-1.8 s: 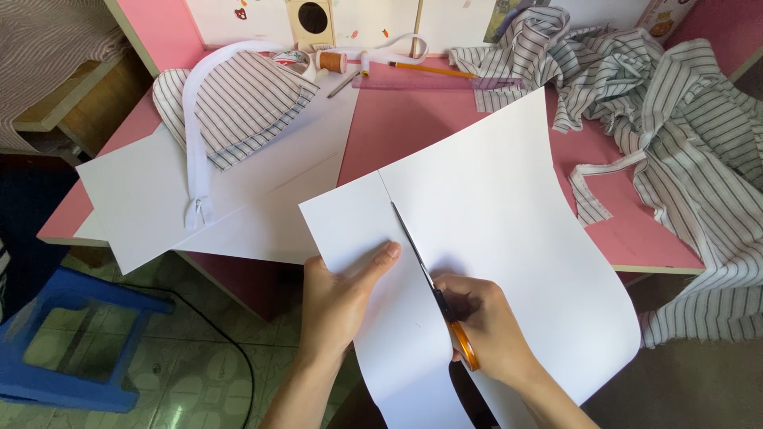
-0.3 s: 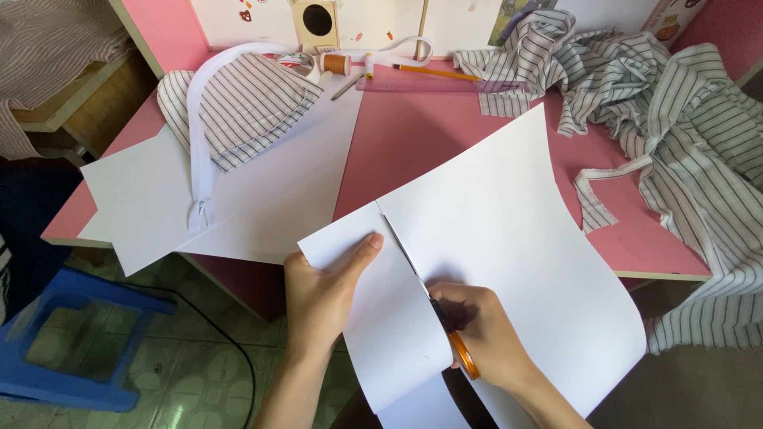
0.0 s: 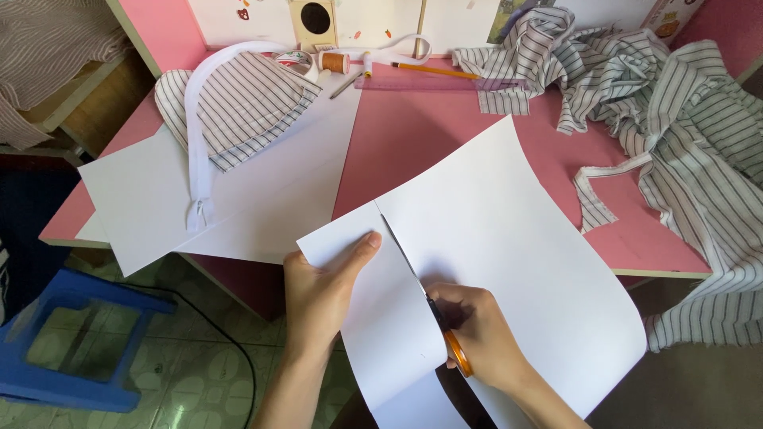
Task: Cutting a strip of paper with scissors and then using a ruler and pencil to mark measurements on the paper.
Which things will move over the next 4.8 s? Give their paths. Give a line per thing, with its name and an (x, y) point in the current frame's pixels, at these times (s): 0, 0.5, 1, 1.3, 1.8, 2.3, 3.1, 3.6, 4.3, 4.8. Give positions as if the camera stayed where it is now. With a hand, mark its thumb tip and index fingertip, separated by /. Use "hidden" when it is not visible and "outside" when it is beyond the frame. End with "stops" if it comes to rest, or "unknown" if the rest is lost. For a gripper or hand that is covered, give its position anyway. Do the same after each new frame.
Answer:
orange-handled scissors: (435, 310) (436, 298) (428, 290) (425, 285) (422, 283) (419, 275) (474, 208) (542, 165) hidden hidden
white paper strip: (385, 328) (393, 324) (387, 317) (384, 312) (381, 308) (380, 304) (380, 262) (397, 253) (376, 117) (453, 117)
large white paper sheet: (519, 262) (527, 269) (526, 262) (522, 257) (521, 253) (523, 251) (564, 236) (564, 236) (525, 119) (642, 73)
left hand: (377, 238)/(373, 235) (392, 243)/(387, 243) (386, 238)/(381, 234) (384, 236)/(379, 233) (379, 234)/(375, 232) (377, 228)/(372, 227) (407, 190)/(398, 180) (429, 229)/(404, 197) (392, 98)/(378, 87) (309, 67)/(309, 68)
right hand: (444, 340)/(414, 328) (418, 313)/(424, 320) (424, 314)/(409, 311) (435, 322)/(411, 314) (431, 316)/(403, 306) (426, 306)/(404, 303) (437, 216)/(434, 242) (490, 202)/(530, 173) (602, 91)/(539, 125) (685, 126)/(654, 123)

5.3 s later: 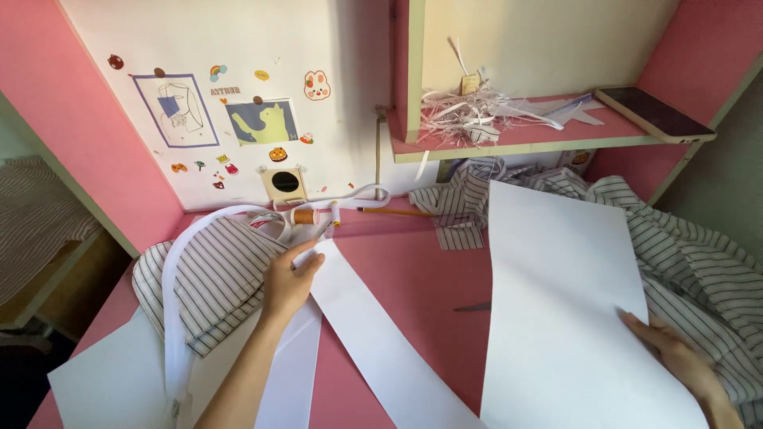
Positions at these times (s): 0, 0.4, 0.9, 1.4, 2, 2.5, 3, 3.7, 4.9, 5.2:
orange-handled scissors: (479, 307) (479, 307) (479, 307) (479, 307) (479, 307) (479, 307) (500, 290) (516, 268) (529, 267) (529, 267)
white paper strip: (384, 346) (364, 378) (364, 378) (364, 378) (364, 378) (408, 381) (462, 359) (443, 327) (440, 321) (423, 325)
large white paper sheet: (572, 316) (570, 312) (438, 398) outside outside outside outside outside hidden hidden
white paper sheet with pencil line: (286, 369) (286, 369) (261, 352) (254, 299) (259, 320) (274, 288) stops
left hand: (321, 258)/(316, 242) outside/(329, 354) outside/(228, 407) (154, 386)/(166, 353) (187, 425)/(203, 385) (324, 339)/(328, 303) (359, 293)/(340, 288) (203, 302)/(180, 281) (349, 264)/(347, 244) (383, 233)/(384, 219)
right hand: (630, 315)/(617, 312) (609, 311)/(596, 308) (500, 358)/(482, 355) (338, 342)/(323, 338) (314, 301)/(306, 317) (403, 366)/(384, 346) (501, 291)/(500, 279) (527, 266)/(522, 264) (448, 356)/(456, 313) (454, 360)/(448, 318)

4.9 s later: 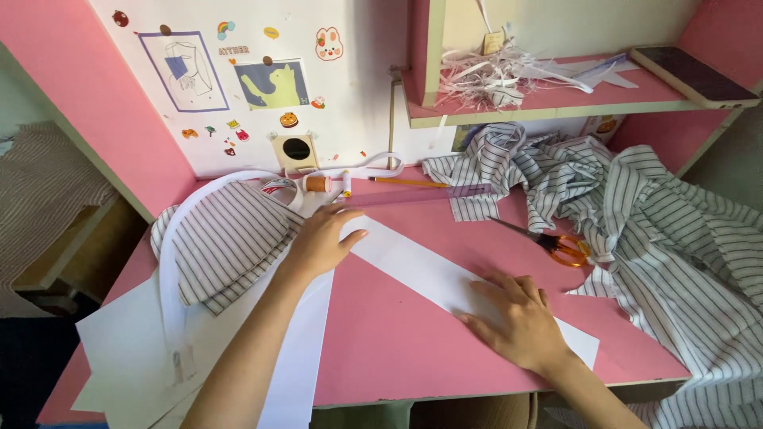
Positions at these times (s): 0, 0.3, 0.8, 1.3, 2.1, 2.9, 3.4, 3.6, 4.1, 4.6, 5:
white paper strip: (453, 290) (436, 293) (398, 306) (362, 305) (362, 305) (362, 305) (369, 300) (377, 296) stops
translucent purple ruler: (415, 195) (421, 191) (424, 227) (467, 315) (473, 317) (477, 324) (527, 326) (531, 326) (533, 309) (531, 302) (532, 303)
orange pencil: (408, 182) (408, 182) (408, 182) (408, 182) (412, 190) (615, 252) (577, 312) (583, 312) (596, 298) (629, 274) (636, 279)
left hand: (364, 231)/(362, 211) (398, 202)/(399, 188) (403, 239)/(397, 245) (457, 287)/(462, 257) (464, 333)/(472, 256) (466, 337)/(472, 264) (519, 335)/(504, 263) (533, 337)/(516, 261) (532, 327)/(514, 258) stops
right hand: (462, 322)/(472, 281) (468, 326)/(463, 286) (459, 285)/(444, 273) (473, 237)/(466, 231) (447, 205)/(433, 181) (597, 229)/(546, 218) (528, 309)/(524, 282) (528, 306)/(529, 286) (543, 281)/(534, 275) (605, 246)/(564, 261) (597, 244)/(579, 258)

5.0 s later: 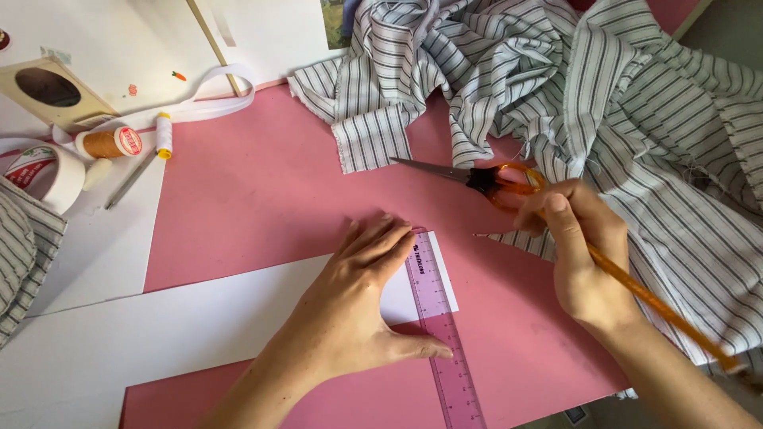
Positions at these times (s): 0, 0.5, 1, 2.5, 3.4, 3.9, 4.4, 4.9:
orange pencil: (638, 290) (629, 232) (558, 200) (566, 216) (577, 193) (544, 201) (543, 201) (570, 211)
right hand: (556, 194)/(527, 217) (463, 207)/(486, 210) (444, 211)/(483, 241) (436, 211)/(451, 232) (452, 217)/(486, 246) (442, 235)/(480, 255) (446, 241)/(480, 257) (439, 211)/(456, 243)

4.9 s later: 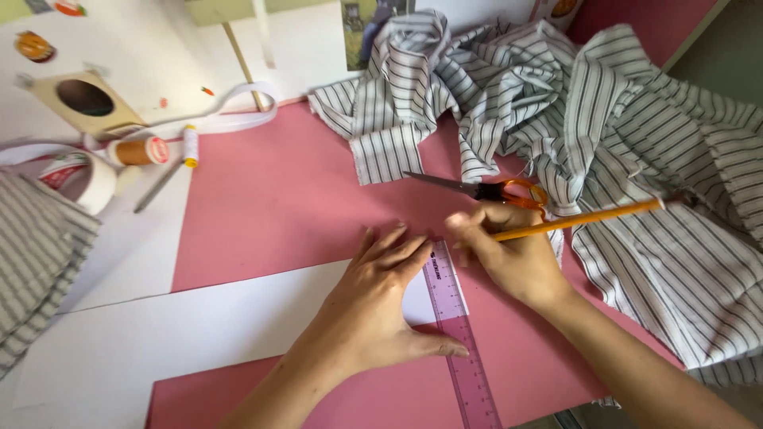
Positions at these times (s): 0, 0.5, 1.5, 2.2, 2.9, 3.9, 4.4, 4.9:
white paper strip: (238, 319) (228, 329) (346, 313) (329, 312) stops
translucent purple ruler: (458, 336) (399, 393) (323, 409) (308, 400) (303, 386) (301, 378) stops
orange pencil: (572, 220) outside (551, 426) (560, 386) (429, 246) (421, 244) (417, 248) (413, 244)
left hand: (465, 355)/(432, 242) (381, 360)/(368, 241) outside/(329, 330) (315, 411)/(286, 279) (320, 416)/(287, 276) stops
right hand: (450, 220)/(465, 250) (383, 365)/(374, 306) (467, 359)/(457, 320) (480, 301)/(461, 282) (325, 234)/(347, 245) (316, 232)/(333, 253) (310, 240)/(331, 256) (319, 263)/(350, 287)

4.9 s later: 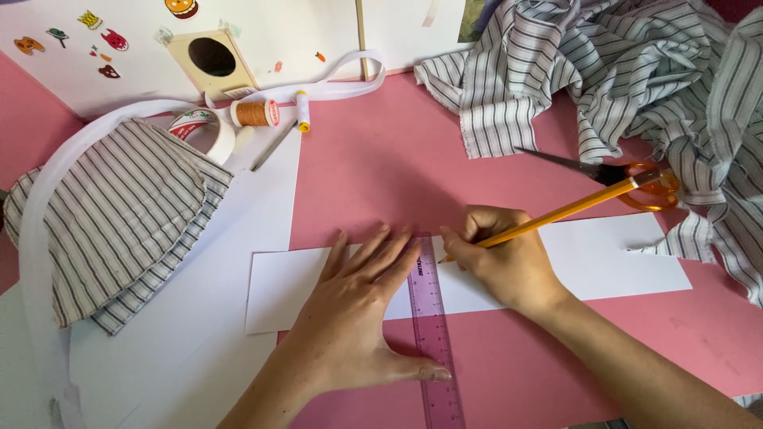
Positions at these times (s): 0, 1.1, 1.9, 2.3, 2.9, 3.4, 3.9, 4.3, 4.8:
white paper strip: (463, 276) (463, 276) (526, 280) (537, 271) (531, 270) (522, 267) stops
translucent purple ruler: (433, 340) (433, 341) (325, 383) (341, 380) (329, 386) (327, 371) (327, 366) (325, 356) (325, 345)
orange pencil: (554, 216) (536, 218) (576, 303) (602, 295) (600, 296) (599, 297) (598, 306) (447, 257) (452, 226)
left hand: (448, 379)/(419, 241) (449, 378)/(418, 239) (332, 412)/(331, 275) (347, 400)/(358, 319) (337, 403)/(326, 259) (335, 400)/(317, 254) (337, 400)/(318, 251) stops
right hand: (441, 230)/(478, 255) (440, 246)/(478, 264) (504, 244)/(491, 230) (519, 247)/(506, 228) (523, 242)/(509, 223) (527, 240)/(508, 221) (510, 201)/(483, 214) (353, 212)/(364, 247) (362, 201)/(369, 238)

